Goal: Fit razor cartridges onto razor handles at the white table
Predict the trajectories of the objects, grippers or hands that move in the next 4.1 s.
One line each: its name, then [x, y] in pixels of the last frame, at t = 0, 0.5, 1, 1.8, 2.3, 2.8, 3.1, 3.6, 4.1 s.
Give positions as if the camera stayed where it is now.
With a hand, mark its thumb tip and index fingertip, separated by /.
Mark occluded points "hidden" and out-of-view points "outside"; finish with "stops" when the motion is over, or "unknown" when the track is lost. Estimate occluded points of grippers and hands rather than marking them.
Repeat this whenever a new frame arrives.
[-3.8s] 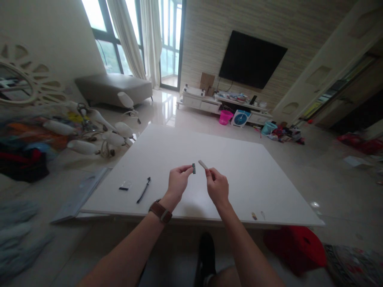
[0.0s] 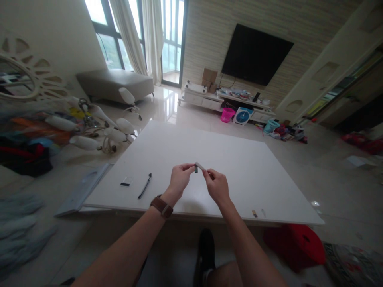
beige toothbrush with dark bristles: [204, 170] [206, 169] [210, 167] [208, 169] [208, 170] [215, 169] [209, 167] [204, 170] [208, 168]
dark razor cartridge: [196, 167] [197, 169] [196, 167] [194, 165] [202, 172] [202, 172] [197, 168] stops
left hand: [196, 167]/[197, 166] [198, 168]/[199, 167] [197, 167]/[197, 167] [195, 165]/[194, 164] [200, 171]/[203, 171] [203, 171]/[204, 174] [198, 168]/[199, 170] stops

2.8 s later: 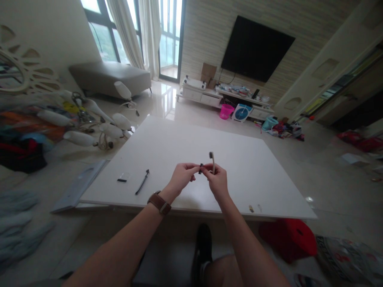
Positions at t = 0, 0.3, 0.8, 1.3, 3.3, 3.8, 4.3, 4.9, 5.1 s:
beige toothbrush with dark bristles: [214, 165] [208, 163] [202, 167] [207, 164] hidden hidden [169, 182] stops
dark razor cartridge: [200, 168] [195, 164] [195, 163] [195, 163] [209, 172] [207, 166] [193, 165] [200, 169] [206, 173]
left hand: [201, 167]/[203, 170] [196, 165]/[197, 166] [196, 163]/[196, 164] [196, 163]/[196, 163] [209, 171]/[207, 171] [206, 166]/[206, 168] [199, 164]/[193, 163] [204, 167]/[202, 167] [208, 172]/[207, 173]
right hand: [202, 167]/[203, 169] [209, 164]/[203, 168] [204, 166]/[202, 173] [207, 164]/[205, 172] unknown

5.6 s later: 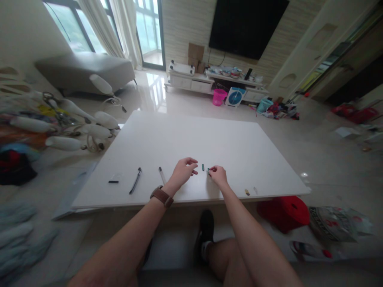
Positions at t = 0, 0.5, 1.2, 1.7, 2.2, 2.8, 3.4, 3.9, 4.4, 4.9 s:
dark razor cartridge: [113, 182] [113, 182] [113, 182] [113, 182] [144, 176] [182, 168] [181, 168] [182, 169] [177, 169] [176, 171]
clear plastic cartridge case: [115, 178] [115, 178] [115, 178] [115, 178] [141, 173] [179, 166] [177, 165] [177, 167] [164, 164] hidden
left hand: [197, 165]/[198, 164] [194, 162]/[196, 162] [193, 165]/[196, 164] [140, 170]/[142, 163] [128, 173]/[124, 166] [183, 161]/[182, 156] [179, 165]/[182, 159] [180, 167]/[182, 161] [169, 156]/[170, 155] [133, 169]/[129, 164]
right hand: [210, 171]/[209, 171] [209, 174]/[207, 173] [206, 174]/[204, 171] [181, 178]/[180, 178] [174, 183]/[172, 185] [186, 171]/[180, 165] [184, 170]/[178, 171] [183, 172]/[179, 173] [178, 170]/[177, 171] [178, 172]/[177, 174]

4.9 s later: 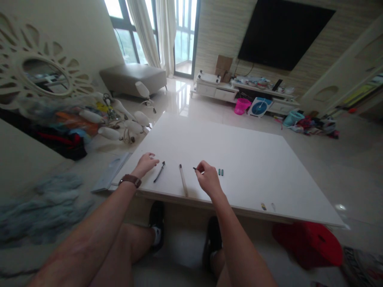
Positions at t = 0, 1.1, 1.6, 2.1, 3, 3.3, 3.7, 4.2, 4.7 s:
dark razor cartridge: [196, 169] [195, 169] [203, 165] [207, 159] [204, 158] [205, 160] [202, 159] [205, 159] [207, 158]
left hand: [159, 161]/[156, 157] [186, 159]/[186, 160] [203, 162]/[203, 163] [204, 158]/[203, 158] [202, 157]/[202, 157] [203, 159]/[202, 158] [204, 158]/[202, 156] [206, 158]/[202, 160] [206, 159]/[207, 161]
right hand: [197, 171]/[197, 172] [197, 171]/[196, 173] [203, 166]/[204, 168] [206, 161]/[207, 158] [205, 159]/[206, 158] [205, 161]/[205, 160] [204, 159]/[204, 160] [205, 159]/[206, 158] [207, 158]/[209, 157]

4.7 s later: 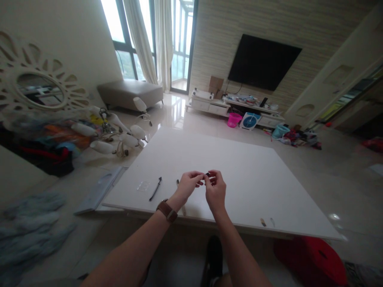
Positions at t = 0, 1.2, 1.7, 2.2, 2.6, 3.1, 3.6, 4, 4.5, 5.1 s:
beige toothbrush with dark bristles: [183, 207] hidden [207, 175] [206, 171] [203, 175] [203, 174] [201, 174] stops
dark razor cartridge: [206, 175] [195, 168] [194, 166] [197, 165] [197, 168] [197, 168] [196, 168] [194, 168] stops
left hand: [205, 176]/[206, 177] [196, 169]/[195, 170] [195, 167]/[193, 168] [198, 167]/[197, 165] [199, 170]/[198, 168] [198, 169]/[196, 168] [198, 169]/[197, 168] [196, 167]/[195, 167] stops

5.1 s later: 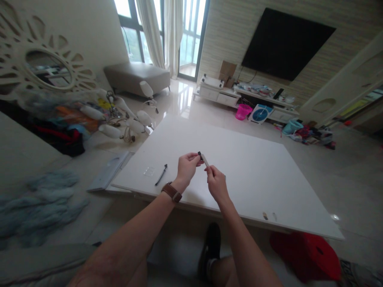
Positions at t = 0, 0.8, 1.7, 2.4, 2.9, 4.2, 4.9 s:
beige toothbrush with dark bristles: [207, 164] [208, 165] [206, 165] [207, 165] [208, 164] [213, 165] [226, 166]
dark razor cartridge: [200, 155] [203, 159] [199, 156] [201, 157] [202, 158] [198, 152] [216, 167]
left hand: [203, 156]/[202, 156] [206, 161]/[207, 162] [200, 156]/[200, 156] [202, 158]/[203, 158] [204, 158]/[203, 159] [198, 152]/[198, 152] [216, 167]/[219, 168]
right hand: [209, 167]/[205, 173] [209, 167]/[204, 173] [207, 167]/[204, 174] [208, 168]/[204, 174] [208, 168]/[204, 174] [212, 167]/[208, 173] [218, 166]/[219, 166]

